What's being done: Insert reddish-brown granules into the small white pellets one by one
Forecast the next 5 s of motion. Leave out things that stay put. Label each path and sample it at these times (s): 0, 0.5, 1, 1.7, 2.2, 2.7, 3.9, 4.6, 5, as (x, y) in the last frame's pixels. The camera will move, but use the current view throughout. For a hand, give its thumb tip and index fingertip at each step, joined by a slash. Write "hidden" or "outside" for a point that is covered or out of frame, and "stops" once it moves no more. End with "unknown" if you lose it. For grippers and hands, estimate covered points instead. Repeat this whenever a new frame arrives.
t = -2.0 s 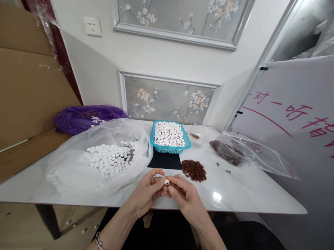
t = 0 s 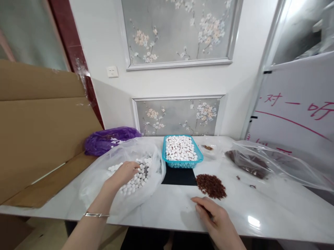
small white pellet: hidden (175, 182) (181, 191) (180, 194) (177, 189) (177, 190) (182, 199) (181, 203) (182, 202)
right hand: (198, 206)/(191, 203) (220, 194)/(214, 191) (217, 193)/(215, 193) (216, 191)/(214, 189) (183, 189)/(183, 190) (182, 191)/(182, 194) (187, 199)/(188, 197) (186, 205)/(176, 197) (185, 203)/(176, 198)

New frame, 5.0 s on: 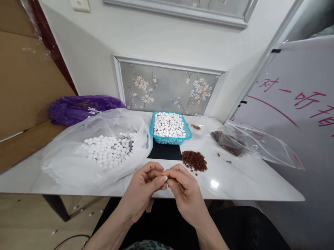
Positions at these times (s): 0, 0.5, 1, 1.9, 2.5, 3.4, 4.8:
small white pellet: hidden hidden hidden hidden hidden (147, 155) (163, 171)
left hand: (166, 177)/(163, 172) (165, 177)/(164, 171) (168, 180)/(166, 164) (145, 132)/(149, 124) (116, 147)/(116, 143) (146, 154)/(148, 153) (163, 172)/(164, 169)
right hand: (170, 179)/(160, 175) (175, 180)/(168, 166) (179, 176)/(172, 167) (168, 183)/(162, 183) (166, 184)/(161, 183) (191, 173)/(183, 170) (173, 175)/(170, 175)

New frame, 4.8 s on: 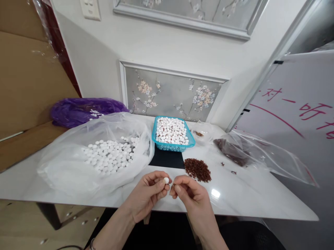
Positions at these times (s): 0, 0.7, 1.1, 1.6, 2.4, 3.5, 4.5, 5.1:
small white pellet: (166, 181) (167, 182) (167, 183) (168, 184) (171, 190) (172, 188) hidden hidden
left hand: (167, 182)/(167, 179) (166, 182)/(167, 180) (167, 182)/(166, 181) (169, 185)/(169, 184) (173, 189)/(170, 174) (174, 187)/(171, 176) (127, 156)/(132, 154) (167, 182)/(169, 177)
right hand: (177, 186)/(174, 186) (174, 184)/(173, 190) (172, 185)/(172, 191) (170, 183)/(172, 187) (173, 189)/(168, 190) (174, 187)/(167, 190) (194, 156)/(190, 160) (200, 177)/(196, 180)

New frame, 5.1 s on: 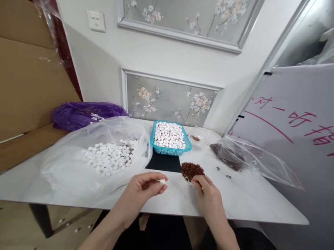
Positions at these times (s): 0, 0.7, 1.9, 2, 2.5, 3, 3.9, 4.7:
small white pellet: (163, 182) (165, 183) (165, 185) (165, 186) (167, 186) (168, 188) (169, 188) hidden
left hand: (164, 184)/(166, 179) (165, 181)/(168, 183) (165, 180)/(166, 188) (165, 180)/(166, 189) (168, 182)/(170, 189) (168, 182)/(166, 179) (170, 185)/(166, 180) (171, 191)/(171, 187)
right hand: (196, 181)/(192, 183) (173, 188)/(172, 190) (172, 188)/(170, 195) (172, 188)/(170, 195) (170, 186)/(172, 190) (171, 191)/(164, 184) (172, 192)/(164, 185) (179, 144)/(177, 142)

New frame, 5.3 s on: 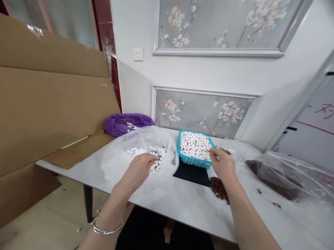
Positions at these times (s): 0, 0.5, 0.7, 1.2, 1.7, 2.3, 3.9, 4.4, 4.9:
small white pellet: hidden hidden hidden (195, 189) (197, 193) (204, 204) (118, 129) hidden hidden
reddish-brown granule: hidden hidden hidden hidden (203, 195) (209, 201) hidden hidden hidden
left hand: (156, 163)/(163, 163) (157, 162)/(160, 163) (157, 157)/(160, 155) (194, 185)/(199, 189) (196, 190)/(199, 191) (207, 209)/(206, 200) (120, 131)/(120, 126) unknown
right hand: (213, 155)/(208, 152) (233, 196)/(227, 198) (224, 193)/(218, 191) (226, 188)/(224, 191) (208, 201)/(205, 200) (212, 200)/(211, 198) unknown

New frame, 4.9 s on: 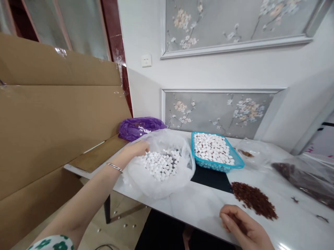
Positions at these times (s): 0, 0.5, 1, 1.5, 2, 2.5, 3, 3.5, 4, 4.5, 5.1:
small white pellet: hidden hidden (211, 195) (215, 192) (217, 193) (217, 194) (219, 194) (218, 195) (222, 201) (222, 201) (224, 203)
reddish-brown granule: hidden hidden (224, 204) (221, 195) (220, 196) (219, 196) hidden hidden hidden hidden hidden
left hand: (152, 147)/(153, 145) (158, 151)/(158, 150) (211, 195)/(213, 194) (215, 191)/(217, 195) (217, 194)/(215, 193) (218, 193)/(216, 194) (219, 195)/(217, 194) (218, 194)/(219, 193) (221, 198)/(215, 190) (222, 199)/(216, 190) (224, 201)/(219, 194)
right hand: (222, 216)/(223, 221) (223, 215)/(223, 219) (229, 206)/(228, 212) (227, 196)/(225, 203) (227, 199)/(225, 205) (225, 200)/(223, 205) (225, 200)/(223, 206) (225, 198)/(220, 196) (227, 203)/(217, 195) (226, 205)/(217, 196) (226, 205)/(218, 198)

